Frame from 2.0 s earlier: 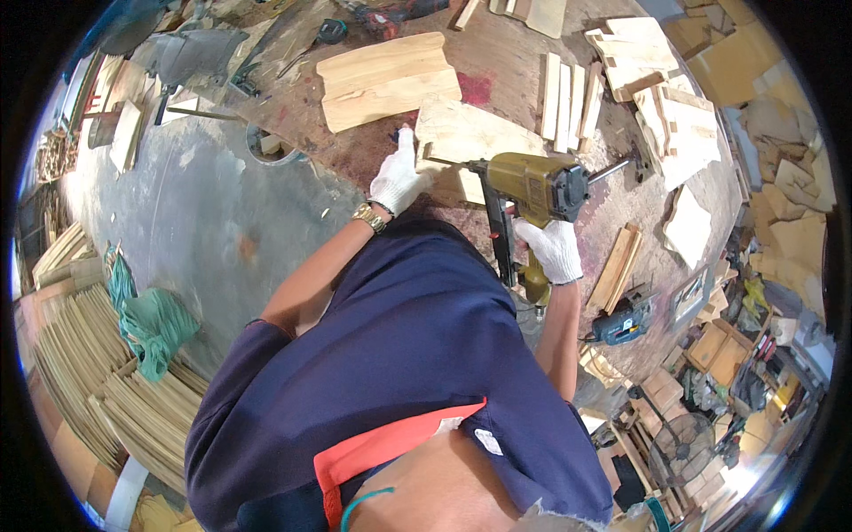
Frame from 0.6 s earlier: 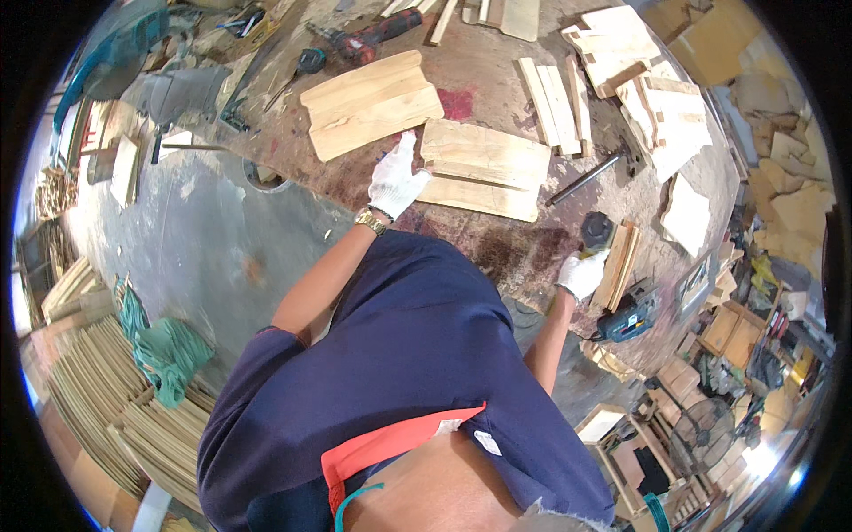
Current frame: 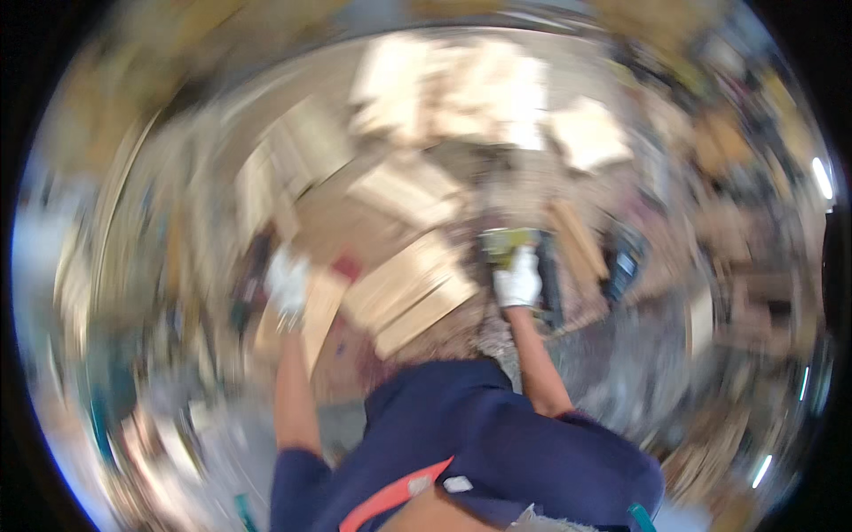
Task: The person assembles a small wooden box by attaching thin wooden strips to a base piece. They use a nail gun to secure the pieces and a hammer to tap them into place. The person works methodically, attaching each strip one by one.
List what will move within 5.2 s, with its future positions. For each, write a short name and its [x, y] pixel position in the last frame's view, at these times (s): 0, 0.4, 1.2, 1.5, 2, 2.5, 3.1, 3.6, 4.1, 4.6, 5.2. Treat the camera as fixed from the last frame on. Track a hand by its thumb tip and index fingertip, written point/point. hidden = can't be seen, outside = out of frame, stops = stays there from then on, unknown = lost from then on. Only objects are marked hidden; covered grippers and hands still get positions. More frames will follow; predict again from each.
olive-green nail gun: [516, 261] [529, 255] [535, 246] stops
pale thin wooden strip: hidden [269, 202] [400, 295] [424, 306] [420, 313] [407, 311] stops
left hand: [302, 257]/[287, 248] [281, 224]/[273, 228] [363, 322]/[364, 311] [387, 333]/[387, 328] [373, 346]/[368, 343] [362, 332]/[354, 319] [361, 335]/[355, 325] [360, 337]/[356, 329] [360, 337]/[357, 328] [358, 326]/[352, 326] [366, 319]/[360, 318]
right hand: [504, 268]/[526, 242] [499, 252]/[523, 231] [451, 254]/[455, 240] [459, 275]/[468, 262] [466, 278]/[472, 276] [463, 297]/[467, 287] [464, 300]/[468, 290] stops

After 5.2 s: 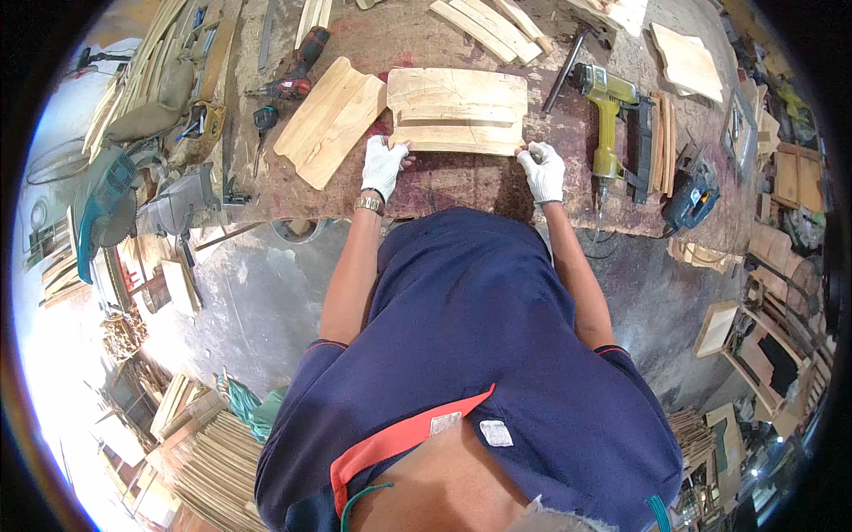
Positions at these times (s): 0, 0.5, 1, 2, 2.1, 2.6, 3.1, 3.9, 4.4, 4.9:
olive-green nail gun: [614, 124] [614, 124] [614, 124] [624, 137] [610, 161] [573, 189] [555, 180] [505, 156] [545, 152] [591, 148]
notched wooden base board with strips: [457, 112] [457, 112] [457, 112] [459, 109] [458, 109] [457, 107] [459, 103] [456, 96] [447, 105] [424, 111]
pale thin wooden strip: [458, 146] [459, 147] [459, 147] [467, 153] [465, 153] [466, 151] [463, 147] [429, 143] [452, 151] [438, 126]
left hand: [406, 142]/[400, 142] [408, 141]/[404, 140] [408, 141]/[404, 141] [417, 148]/[401, 155] [416, 148]/[399, 155] [419, 148]/[400, 150] [423, 145]/[402, 146] [417, 140]/[402, 137] [407, 144]/[389, 141] [422, 112]/[415, 84]
right hand: [519, 152]/[523, 150] [520, 151]/[524, 150] [519, 153]/[522, 151] [599, 140]/[611, 132] [596, 169]/[600, 169] [566, 200]/[564, 189] [552, 196]/[547, 181] [505, 183]/[498, 154] [542, 173]/[544, 149] [575, 161]/[598, 131]

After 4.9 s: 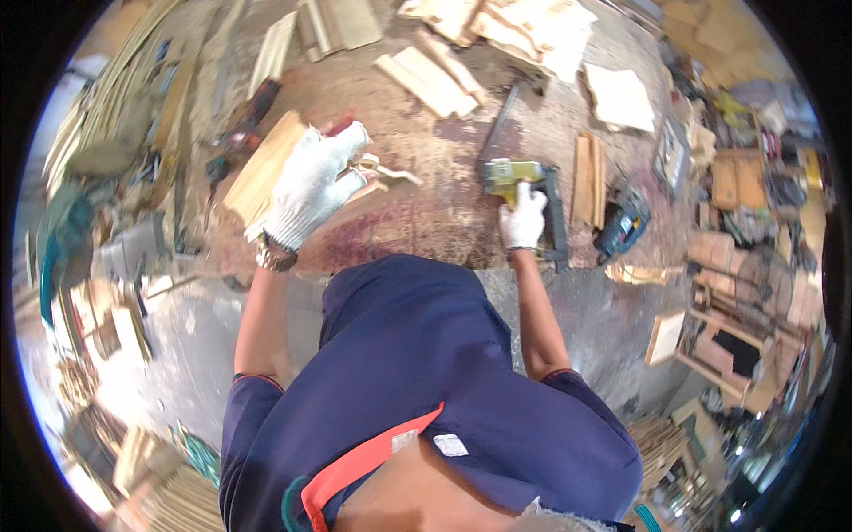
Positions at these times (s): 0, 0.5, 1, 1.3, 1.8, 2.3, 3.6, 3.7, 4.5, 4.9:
notched wooden base board with strips: [366, 173] [377, 195] [365, 193] [365, 193] [365, 193] [365, 193] [366, 196] [367, 196] [364, 190] [364, 189]
pale thin wooden strip: [378, 182] [366, 160] [357, 159] [357, 159] [357, 159] [357, 159] [357, 164] [357, 163] [357, 155] [357, 151]
orange-brown thin wooden strip: hidden [581, 181] [385, 206] [367, 224] [372, 223] stops
left hand: [365, 176]/[359, 149] [396, 136]/[392, 110] [295, 222]/[288, 220] [310, 233]/[307, 234] [320, 243]/[319, 243] [320, 243]/[320, 244] [321, 248]/[321, 248] [320, 247]/[319, 246] [332, 232]/[315, 232] [334, 232]/[313, 235]
right hand: [507, 206]/[529, 176] [568, 210]/[587, 209] [440, 213]/[438, 201] [419, 221]/[412, 199] [427, 221]/[424, 202] [427, 222]/[424, 202] [427, 227]/[426, 208] [427, 226]/[426, 208] [429, 222]/[426, 201] [503, 205]/[538, 185]

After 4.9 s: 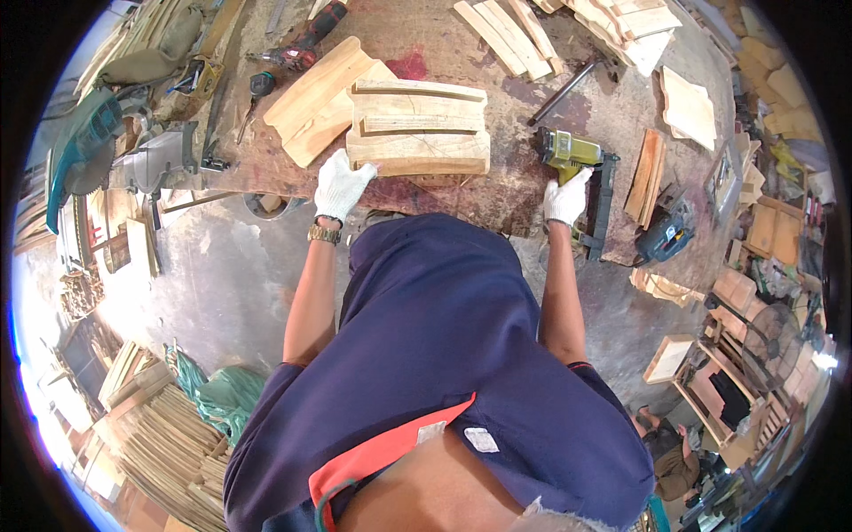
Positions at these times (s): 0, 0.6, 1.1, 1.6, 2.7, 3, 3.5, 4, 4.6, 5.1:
olive-green nail gun: [575, 173] [544, 203] [528, 200] [503, 191] [605, 177] [598, 177] [594, 187] stops
notched wooden base board with strips: [418, 128] [418, 127] [421, 124] [420, 119] [402, 143] [421, 135] [438, 135] [471, 117] stops
dark metal claw hammer: [567, 88] [567, 88] [567, 88] [567, 88] [567, 88] [567, 88] [577, 88] [554, 140] [527, 160] [539, 163]
left hand: [377, 165]/[354, 165] [381, 164]/[354, 164] [382, 163]/[359, 157] [383, 157]/[357, 156] [469, 167]/[474, 153] [525, 155]/[523, 134] [382, 160]/[360, 152] [428, 145]/[412, 152] stops
right hand: [556, 179]/[595, 168] [535, 214]/[536, 200] [516, 218]/[517, 198] [493, 217]/[498, 178] [591, 190]/[613, 166] [583, 163]/[604, 150] [556, 95]/[570, 97] [554, 156]/[549, 160] [527, 169]/[533, 173] [529, 177]/[526, 180]

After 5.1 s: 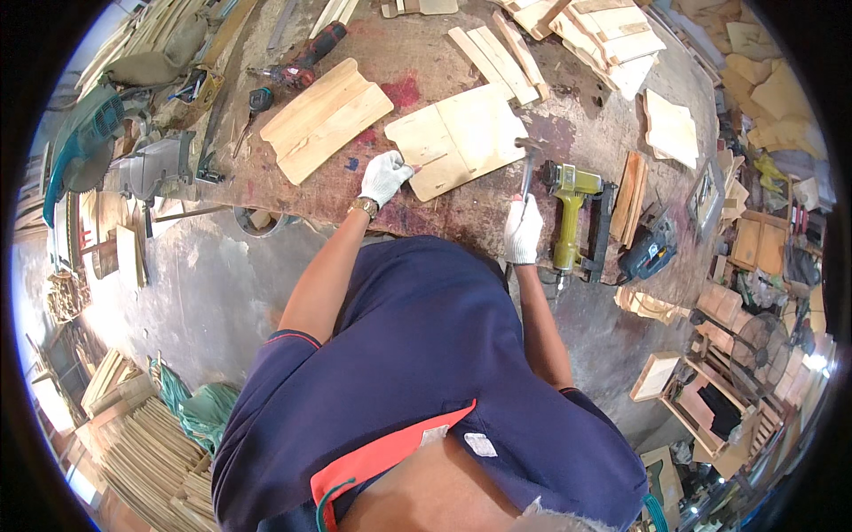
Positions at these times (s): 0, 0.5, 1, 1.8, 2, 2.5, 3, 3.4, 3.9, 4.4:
dark metal claw hammer: [524, 186] [484, 201] [495, 190] [462, 208] [470, 170] [439, 155] [456, 154] [455, 163] [454, 168] [474, 132]
right hand: [515, 199]/[512, 203] [487, 213]/[495, 215] [490, 209]/[493, 213] [469, 221]/[479, 216] [474, 191]/[481, 192] [452, 176]/[465, 177] [468, 165]/[485, 173] [467, 176]/[485, 182] [464, 182]/[476, 185] [482, 146]/[492, 150]

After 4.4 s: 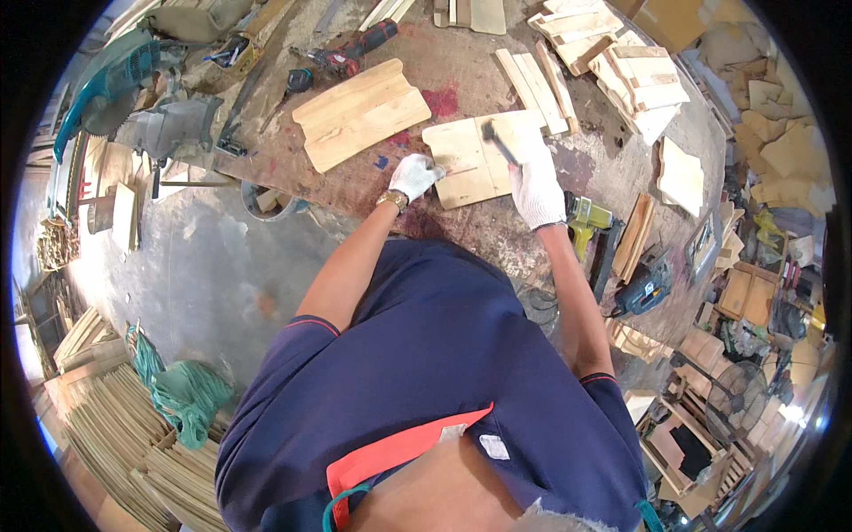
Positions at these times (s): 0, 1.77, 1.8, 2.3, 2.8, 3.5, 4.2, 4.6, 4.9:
dark metal claw hammer: [507, 153] [554, 137] [552, 139] [547, 165] [547, 163] [557, 124] [509, 146] [499, 142] [497, 143]
right hand: [510, 167]/[519, 173] [542, 158]/[549, 164] [543, 157]/[551, 164] [544, 173]/[550, 180] [537, 177]/[543, 182] [544, 132]/[543, 133] [518, 136]/[523, 140] [505, 137]/[518, 137] [501, 140]/[509, 151]

